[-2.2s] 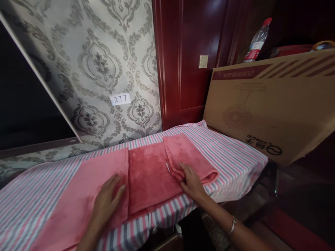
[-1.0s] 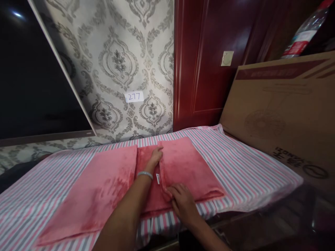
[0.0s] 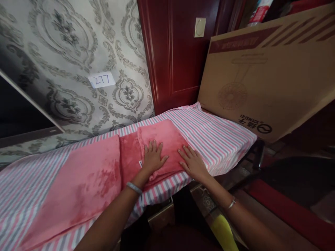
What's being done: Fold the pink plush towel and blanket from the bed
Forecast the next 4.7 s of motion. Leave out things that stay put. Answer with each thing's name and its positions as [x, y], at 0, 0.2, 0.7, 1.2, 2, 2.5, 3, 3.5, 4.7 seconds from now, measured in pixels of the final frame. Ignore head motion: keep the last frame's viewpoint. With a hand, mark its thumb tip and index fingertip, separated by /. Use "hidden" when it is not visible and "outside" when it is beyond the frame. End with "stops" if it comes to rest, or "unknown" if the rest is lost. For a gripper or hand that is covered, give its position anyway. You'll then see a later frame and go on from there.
left hand: [167, 156]/[162, 144] [167, 156]/[162, 144] [150, 153]/[146, 145] [148, 157]/[144, 146] [144, 152]/[141, 141] [141, 134]/[133, 130] [140, 128]/[135, 127] [139, 132]/[139, 132] [155, 136]/[148, 131]
right hand: [180, 161]/[178, 150] [180, 161]/[178, 151] [181, 160]/[178, 151] [159, 179]/[151, 167] [153, 169]/[150, 167] [164, 135]/[162, 133] [160, 122]/[160, 121] [160, 128]/[161, 126] [163, 124]/[163, 121]

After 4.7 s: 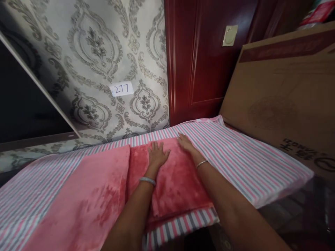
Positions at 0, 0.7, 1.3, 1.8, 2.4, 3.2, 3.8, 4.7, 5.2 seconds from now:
left hand: [169, 150]/[161, 143] [176, 148]/[171, 140] [174, 155]/[166, 147] [175, 144]/[172, 138] [161, 147]/[153, 142] [179, 186]/[172, 169] [136, 204]/[133, 184] [165, 226]/[165, 199] [128, 211]/[128, 200]
right hand: [179, 137]/[179, 134] [189, 149]/[186, 141] [188, 151]/[184, 144] [180, 141]/[178, 136] [178, 144]/[177, 139] [187, 169]/[185, 158] [187, 168]/[184, 158] [188, 167]/[187, 156] [189, 168]/[189, 159]

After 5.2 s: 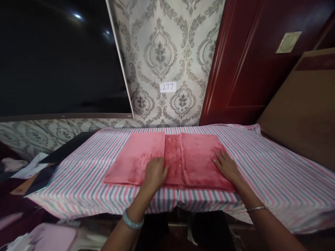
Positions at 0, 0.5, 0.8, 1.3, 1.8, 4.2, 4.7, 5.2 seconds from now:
left hand: [167, 169]/[166, 164] [163, 165]/[162, 161] [165, 156]/[162, 151] [159, 148]/[163, 146] [169, 143]/[167, 137] [190, 138]/[189, 136] [187, 140]/[188, 133] [187, 135]/[185, 128]
right hand: [215, 160]/[215, 153] [215, 159]/[215, 153] [215, 159]/[215, 152] [214, 159]/[214, 153] [214, 159]/[214, 152] [185, 177]/[188, 170] [194, 175]/[187, 167] [188, 166]/[189, 161]

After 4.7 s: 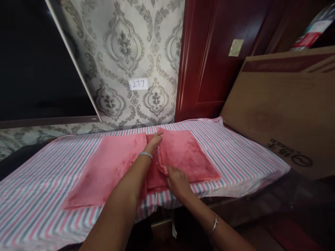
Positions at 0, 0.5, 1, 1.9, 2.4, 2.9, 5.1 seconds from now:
pink plush towel: [146, 165] [143, 167] [142, 167] [143, 165] [143, 165] [143, 165] [125, 168]
left hand: [163, 140]/[164, 132] [162, 135]/[161, 128] [169, 140]/[164, 134] [191, 140]/[190, 134] [178, 137]/[175, 130] [169, 136]/[166, 133] unknown
right hand: [171, 176]/[164, 169] [164, 168]/[165, 162] [183, 157]/[182, 149] [186, 161]/[187, 150] [186, 163]/[187, 151] [187, 161]/[189, 151] [147, 153]/[148, 150]

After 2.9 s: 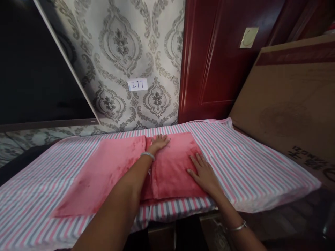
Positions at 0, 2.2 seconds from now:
pink plush towel: [141, 171] [122, 173]
right hand: [189, 169]/[191, 157] [144, 159]/[145, 156]

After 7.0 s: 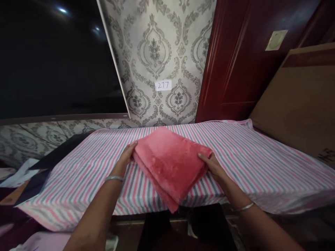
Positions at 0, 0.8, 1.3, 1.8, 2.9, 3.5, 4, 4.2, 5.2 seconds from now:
pink plush towel: [170, 162] [176, 155] [177, 156] [177, 155] [172, 156] [172, 154] [175, 154] stops
left hand: [137, 146]/[137, 146] [137, 172]/[134, 171] [147, 170]/[144, 170] [145, 176]/[144, 169] [138, 171]/[137, 170] [153, 172]/[161, 160] [177, 142]/[177, 136] [183, 140]/[182, 132] [205, 142]/[202, 143]
right hand: [199, 153]/[201, 149] [207, 143]/[208, 139] [210, 164]/[208, 155] [219, 173]/[217, 166] [212, 171]/[208, 169] [209, 169]/[204, 166] [210, 171]/[204, 165] [211, 171]/[205, 165] [206, 135]/[204, 134]

